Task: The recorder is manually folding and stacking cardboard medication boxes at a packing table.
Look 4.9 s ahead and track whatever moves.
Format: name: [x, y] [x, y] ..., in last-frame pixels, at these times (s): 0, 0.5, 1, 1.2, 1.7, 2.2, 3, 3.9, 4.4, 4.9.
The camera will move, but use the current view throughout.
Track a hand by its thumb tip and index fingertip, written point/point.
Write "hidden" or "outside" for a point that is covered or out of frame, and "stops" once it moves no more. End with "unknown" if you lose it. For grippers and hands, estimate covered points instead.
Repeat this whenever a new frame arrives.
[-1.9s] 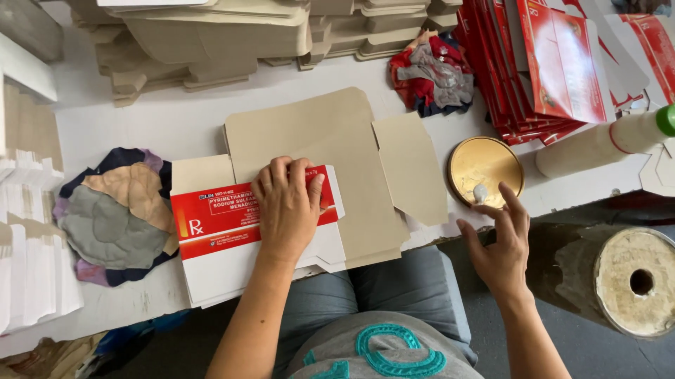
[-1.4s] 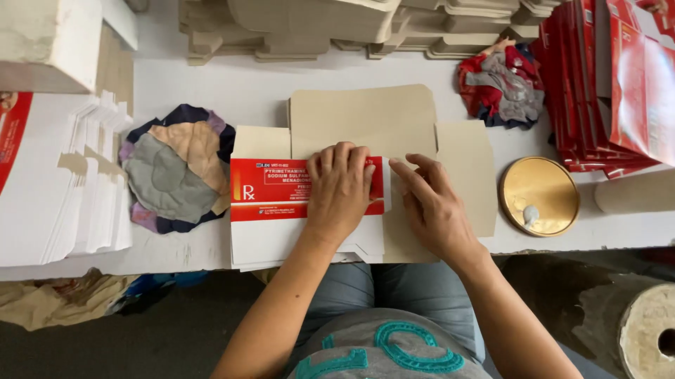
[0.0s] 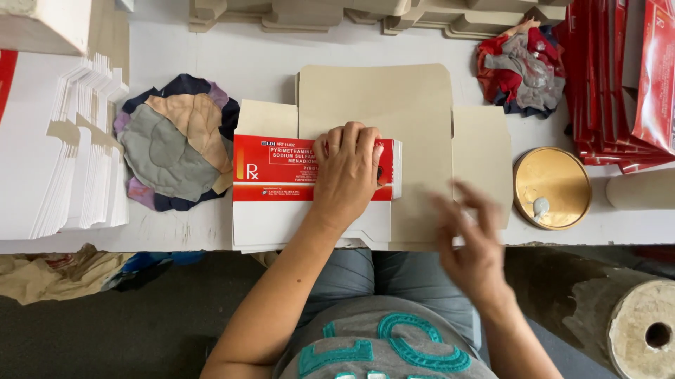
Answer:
grey, peach and purple cloth pad: [177, 143] [177, 143] [177, 143] [177, 143] [177, 143] [177, 143] [192, 129] [353, 207] [350, 263] [161, 121]
stack of flat red and white cartons: [356, 160] [345, 162] [345, 158] [344, 154] [343, 152] [344, 152] [353, 158] [356, 152] [356, 151] [359, 157]
left hand: [382, 147]/[375, 137] [372, 153]/[372, 142] [369, 150]/[373, 138] [370, 148]/[372, 136] [369, 143]/[370, 134] [367, 142]/[370, 134] [199, 125]/[177, 102] [384, 198]/[390, 156] [375, 242]/[393, 212] [258, 149]/[233, 105]
right hand: [447, 220]/[439, 194] [417, 185]/[432, 142] [377, 205]/[420, 130] [372, 214]/[414, 129] [371, 211]/[417, 127] [370, 212]/[416, 128] [410, 179]/[422, 133] [416, 180]/[429, 132] [417, 176]/[430, 130] [424, 177]/[449, 130]

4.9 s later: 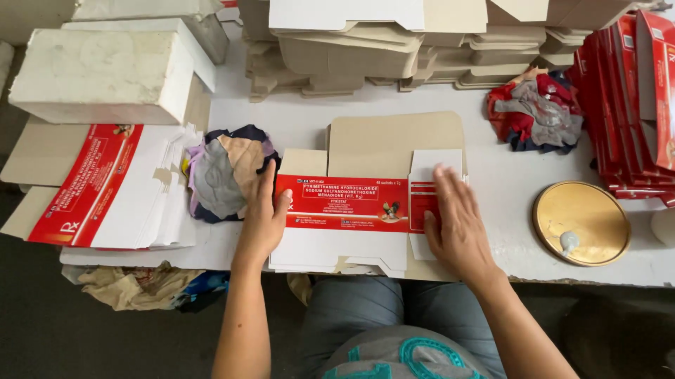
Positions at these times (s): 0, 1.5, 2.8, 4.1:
stack of flat red and white cartons: [369, 197] [380, 217] [406, 192] [396, 183]
left hand: [289, 192]/[271, 160] [271, 271]/[266, 229] [286, 239]/[275, 195] [300, 220]/[280, 193]
right hand: [429, 214]/[444, 171] [462, 234]/[490, 173] [458, 220]/[490, 175] [449, 225]/[498, 180]

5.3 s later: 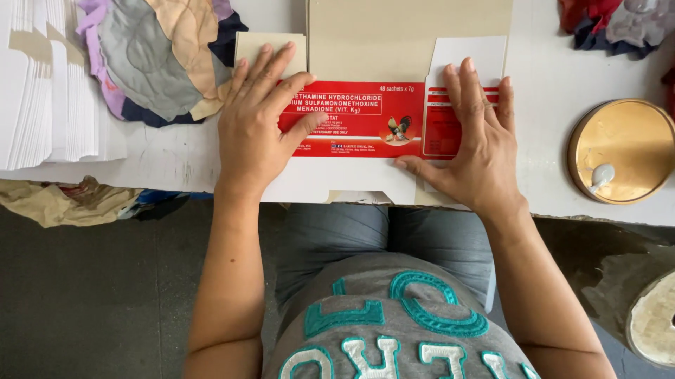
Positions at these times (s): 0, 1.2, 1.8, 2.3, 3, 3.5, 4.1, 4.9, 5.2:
stack of flat red and white cartons: [369, 100] [364, 113] [367, 121] [360, 204] hidden hidden hidden hidden hidden
flat red and white medicine carton: hidden hidden outside [385, 108] [381, 112] [389, 105] [401, 104] [409, 102] [394, 102]
left hand: [330, 117]/[308, 80] [432, 152]/[428, 92] [430, 157]/[428, 96] [390, 129]/[393, 105] [311, 101]/[305, 61] [368, 97]/[375, 63] [413, 93]/[405, 68] [427, 100]/[418, 74] [424, 99]/[414, 72]
right hand: [394, 168]/[467, 69] [447, 128]/[462, 64] outside [431, 139]/[455, 78] [406, 171]/[446, 86] [407, 170]/[450, 89] [573, 204]/[612, 180] [484, 150]/[494, 103] [469, 124]/[454, 87]

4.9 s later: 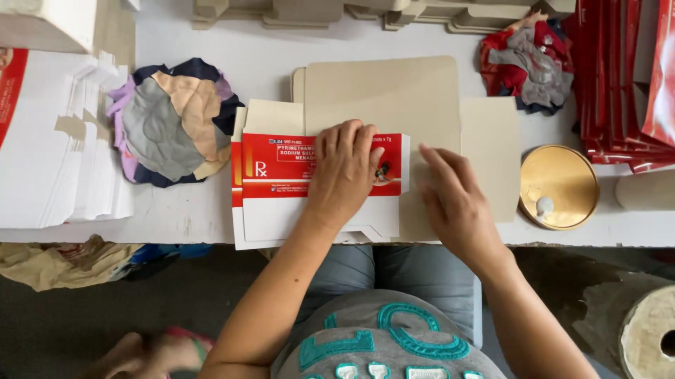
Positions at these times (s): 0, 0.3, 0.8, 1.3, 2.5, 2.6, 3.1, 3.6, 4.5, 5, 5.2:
grey, peach and purple cloth pad: [174, 122] [174, 122] [174, 122] [174, 122] [174, 122] [174, 122] [174, 122] [174, 122] [340, 170] [341, 204] [342, 211]
flat red and white medicine carton: [364, 153] [355, 154] [354, 152] [354, 150] [343, 152] stops
left hand: [381, 149]/[371, 130] [378, 149]/[367, 128] [378, 148]/[366, 127] [376, 146]/[366, 128] [377, 159]/[361, 134] [384, 165]/[361, 133] [388, 166]/[362, 131] [289, 151]/[284, 116] [383, 169]/[385, 141] [392, 198]/[392, 173] [392, 214]/[391, 181]
right hand: [432, 187]/[431, 150] [416, 167]/[399, 139] [424, 206]/[398, 179] [437, 219]/[414, 195] [394, 173]/[405, 129] [380, 185]/[406, 127] [368, 204]/[406, 124] [401, 170]/[407, 128] [412, 175]/[409, 131] [412, 179]/[413, 126] [407, 173]/[412, 127]

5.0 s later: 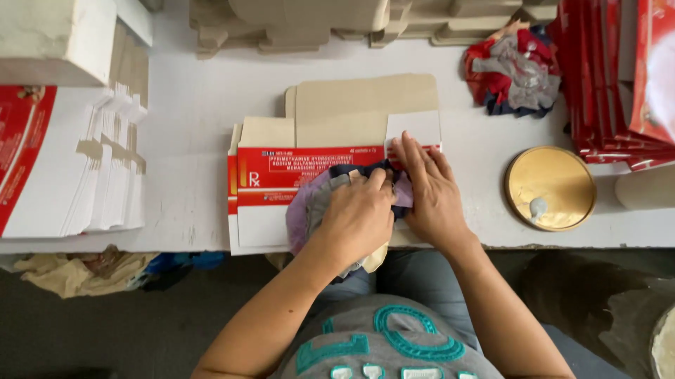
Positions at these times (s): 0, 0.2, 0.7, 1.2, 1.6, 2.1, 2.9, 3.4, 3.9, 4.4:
grey, peach and purple cloth pad: [343, 214] [343, 221] [254, 223] [191, 145] stops
flat red and white medicine carton: [340, 161] [339, 164] [341, 162] [340, 164] [339, 172] [333, 179] hidden hidden hidden hidden
left hand: [387, 207]/[387, 183] [387, 221]/[386, 190] [267, 196]/[293, 159] [288, 173]/[280, 142] [274, 188]/[264, 150] [260, 191]/[239, 147] [295, 170]/[281, 149] [326, 164]/[320, 140] [359, 159]/[350, 147] [363, 156]/[353, 147]
right hand: [406, 187]/[402, 138] [401, 182]/[400, 139] [403, 180]/[401, 143] [368, 214]/[396, 142] [375, 215]/[402, 139] [426, 25]/[428, 34] [370, 213]/[384, 146] [370, 213]/[393, 145] [518, 226]/[546, 200] [519, 228]/[533, 213]

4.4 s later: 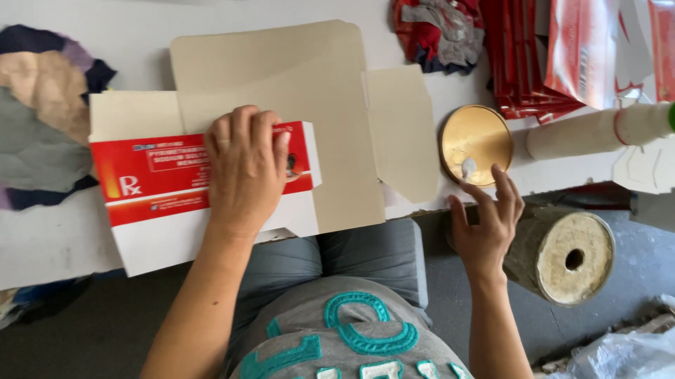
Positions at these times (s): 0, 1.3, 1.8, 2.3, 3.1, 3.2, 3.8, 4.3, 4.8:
grey, peach and purple cloth pad: [42, 118] [42, 118] [42, 118] [42, 118] [42, 118] [42, 118] [42, 118] [42, 109] [266, 154]
flat red and white medicine carton: [258, 142] [259, 156] [258, 159] [264, 156] [254, 147] [254, 146] [255, 146] [260, 154] [259, 152]
left hand: [289, 135]/[274, 123] [287, 143]/[270, 125] [285, 144]/[270, 127] [281, 141]/[272, 131] [296, 148]/[277, 129] [297, 147]/[276, 128] [297, 145]/[276, 127] [75, 113]/[51, 96] [301, 176]/[299, 130]
right hand: [453, 198]/[466, 184] [318, 228]/[311, 193] [317, 234]/[311, 197] [411, 173]/[438, 131] [297, 205]/[320, 116] [296, 210]/[320, 117] [297, 207]/[325, 117] [334, 168]/[332, 118] [332, 169]/[334, 117]

